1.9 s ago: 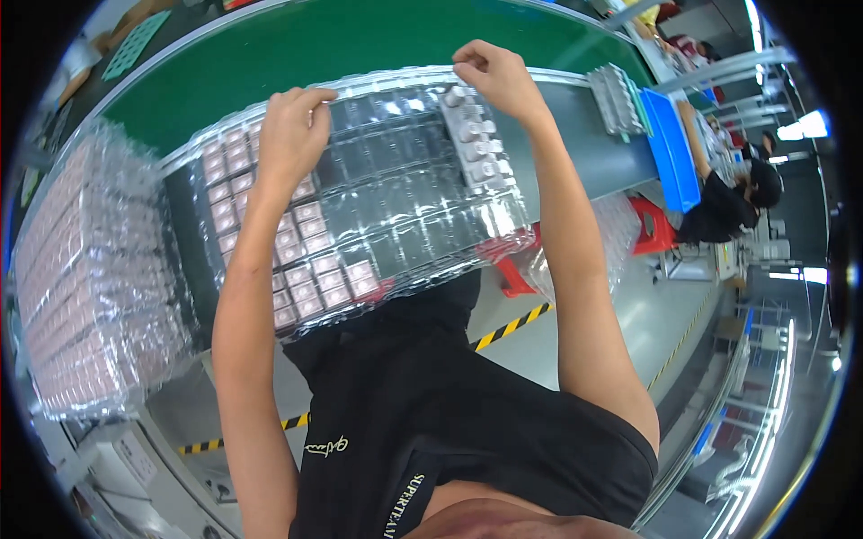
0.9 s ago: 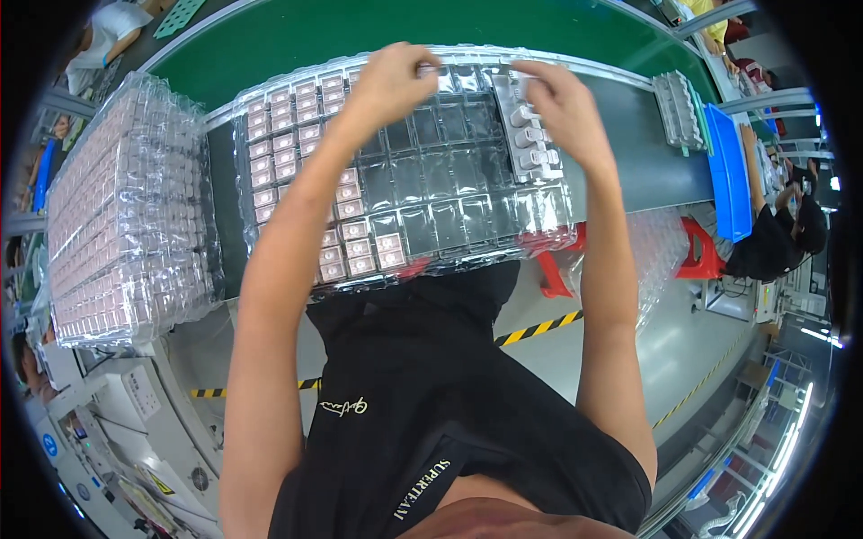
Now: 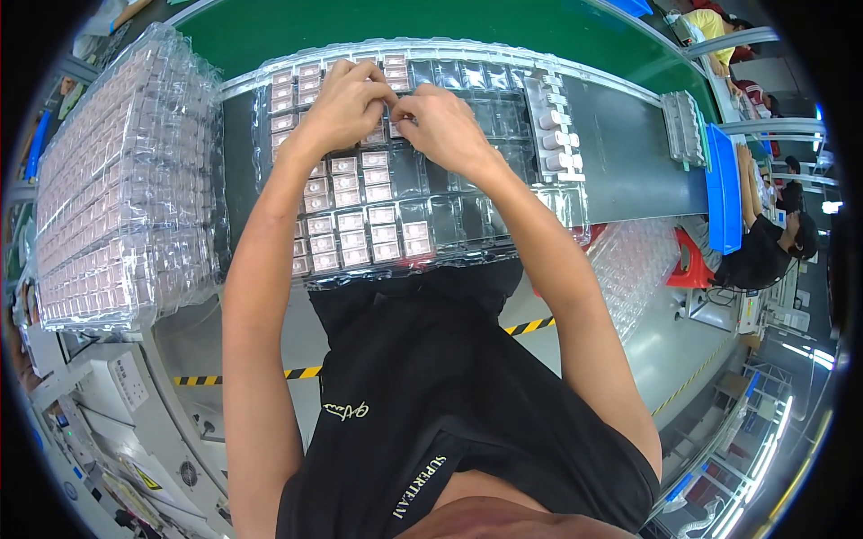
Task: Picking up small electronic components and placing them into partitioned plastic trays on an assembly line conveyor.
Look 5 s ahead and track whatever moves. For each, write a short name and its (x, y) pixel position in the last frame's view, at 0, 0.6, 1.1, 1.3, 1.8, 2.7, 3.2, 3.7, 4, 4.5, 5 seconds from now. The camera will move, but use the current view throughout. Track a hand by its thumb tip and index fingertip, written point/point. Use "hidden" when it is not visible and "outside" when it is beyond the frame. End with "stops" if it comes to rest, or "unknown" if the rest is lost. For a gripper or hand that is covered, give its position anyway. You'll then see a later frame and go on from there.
small pink component: (550, 120) (550, 120) (557, 135) (550, 133) (402, 93) (401, 118) stops
small pink component: (572, 140) (568, 138) (565, 137) (599, 132) (581, 120) (474, 132) (397, 152) (398, 154) (406, 160) (406, 156) (406, 152)
left hand: (377, 103)/(390, 103) (399, 94)/(405, 92) (561, 142)/(548, 130) (551, 137)/(540, 129) (395, 91)/(391, 85) (384, 99)/(384, 97) (450, 452)/(475, 440) (404, 433)/(423, 413) (288, 222)/(316, 196) (454, 139)/(464, 129) (563, 162)/(541, 154)
right hand: (402, 120)/(400, 115) (570, 116)/(567, 105) (568, 138)/(566, 136) (606, 130)/(600, 126) (586, 123)/(580, 115) (483, 139)/(477, 120) (408, 152)/(398, 141) (409, 150)/(394, 143) (414, 159)/(406, 149) (483, 153)/(488, 135) (579, 158)/(574, 157)

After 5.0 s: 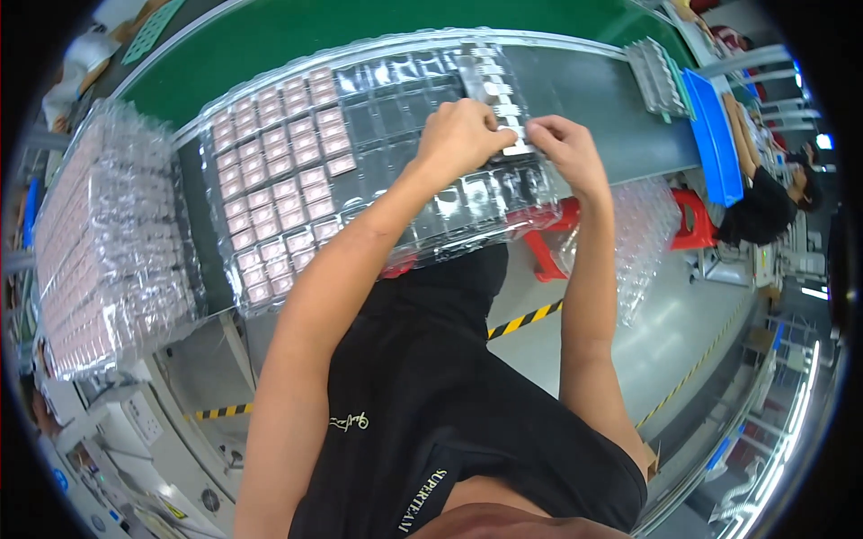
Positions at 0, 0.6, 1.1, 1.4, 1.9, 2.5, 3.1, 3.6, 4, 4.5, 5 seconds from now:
small pink component: (504, 133) (491, 130) (350, 145) (348, 181) stops
small pink component: (527, 132) (531, 107) (454, 134) (375, 164) (343, 197) (353, 199) stops
small pink component: (485, 92) (485, 92) (485, 92) (485, 92) (485, 92) (485, 92) (486, 86) (424, 100) (357, 224) stops
left hand: (511, 136)/(488, 133) (497, 135)/(480, 125) (363, 149)/(360, 137) (339, 187)/(335, 176) (298, 186)/(300, 178) (320, 199)/(323, 192) (342, 181)/(344, 172) (254, 234)/(257, 224) (207, 248)/(208, 237) (200, 263)/(200, 250) (214, 251)/(211, 244)
right hand: (532, 128)/(529, 128) (543, 107)/(532, 89) (461, 133)/(465, 120) (386, 158)/(378, 147) (350, 193)/(344, 188) (421, 157)/(417, 143) (490, 94)/(503, 87) (423, 107)/(430, 89) (360, 237)/(346, 214) (388, 278)/(387, 266) (465, 344)/(446, 330)

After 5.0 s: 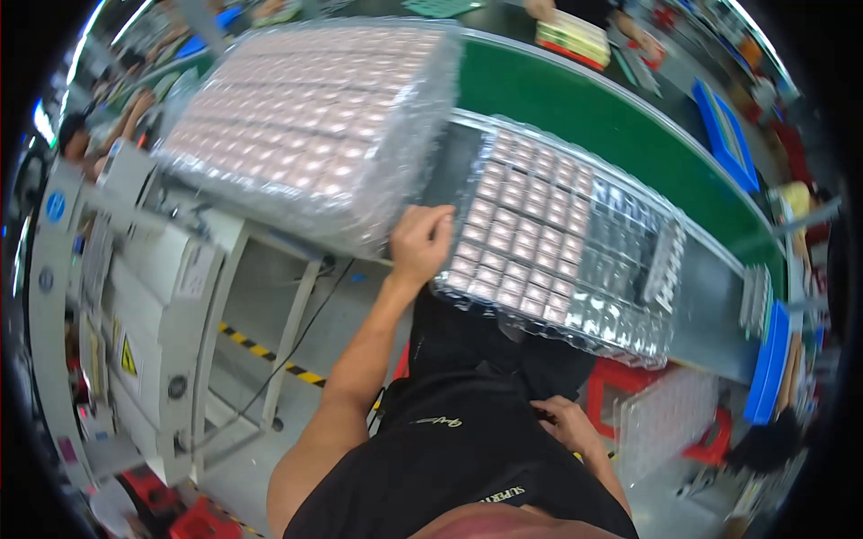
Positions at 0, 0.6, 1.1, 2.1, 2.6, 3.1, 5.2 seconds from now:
left hand: (447, 217)/(450, 211) (450, 214)/(452, 212) (453, 211)/(455, 210) (458, 206)/(457, 212) (456, 213)/(454, 210) (422, 213)/(426, 206) (384, 201)/(383, 197)
right hand: (540, 424)/(534, 405) (561, 378)/(558, 381) (547, 389)/(543, 377) (527, 356)/(526, 344) (536, 365)/(534, 360) (568, 393)/(565, 392) (712, 237)/(710, 236)

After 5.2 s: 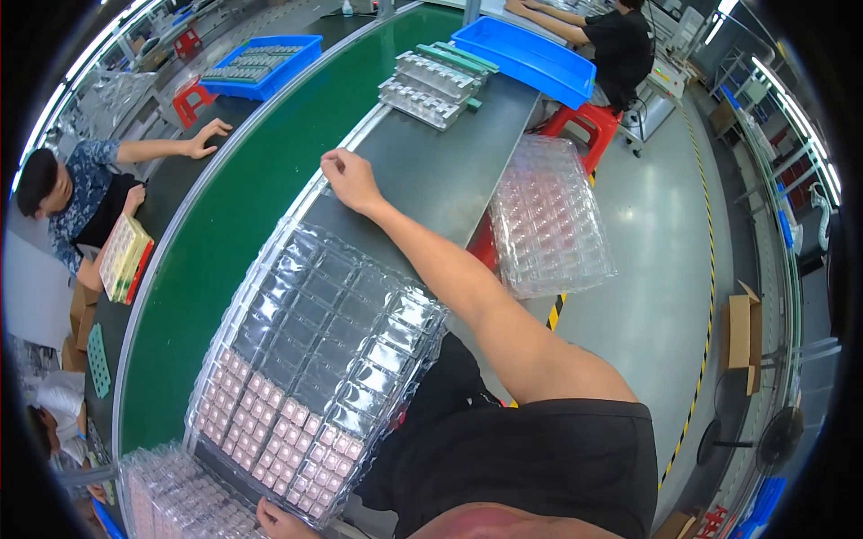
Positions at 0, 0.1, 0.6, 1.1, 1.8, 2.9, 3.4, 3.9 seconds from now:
right hand: (330, 159)/(332, 157) (334, 169)/(337, 166) (350, 152)/(350, 151) (350, 151)/(347, 152) (350, 150)/(347, 152) (352, 144)/(351, 143) stops

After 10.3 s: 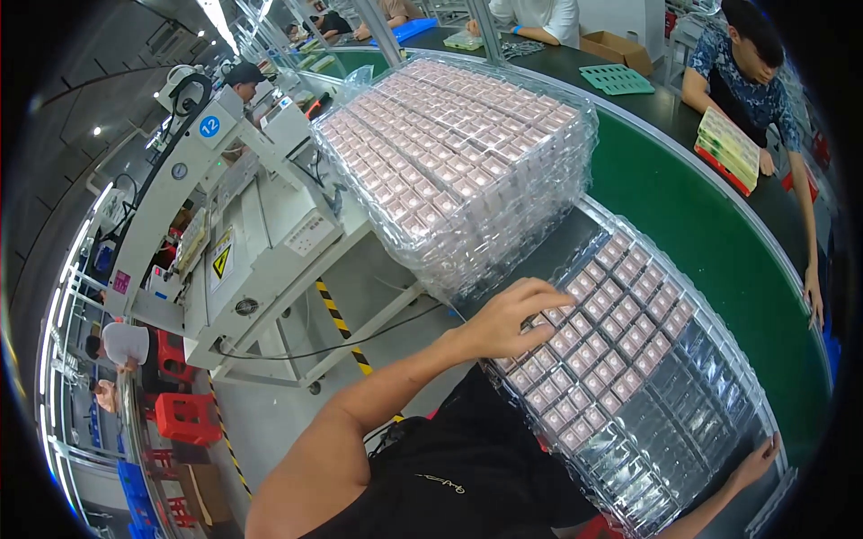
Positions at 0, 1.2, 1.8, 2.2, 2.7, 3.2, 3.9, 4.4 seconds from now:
left hand: (546, 328)/(568, 300) (527, 305)/(541, 295) (524, 303)/(540, 297) stops

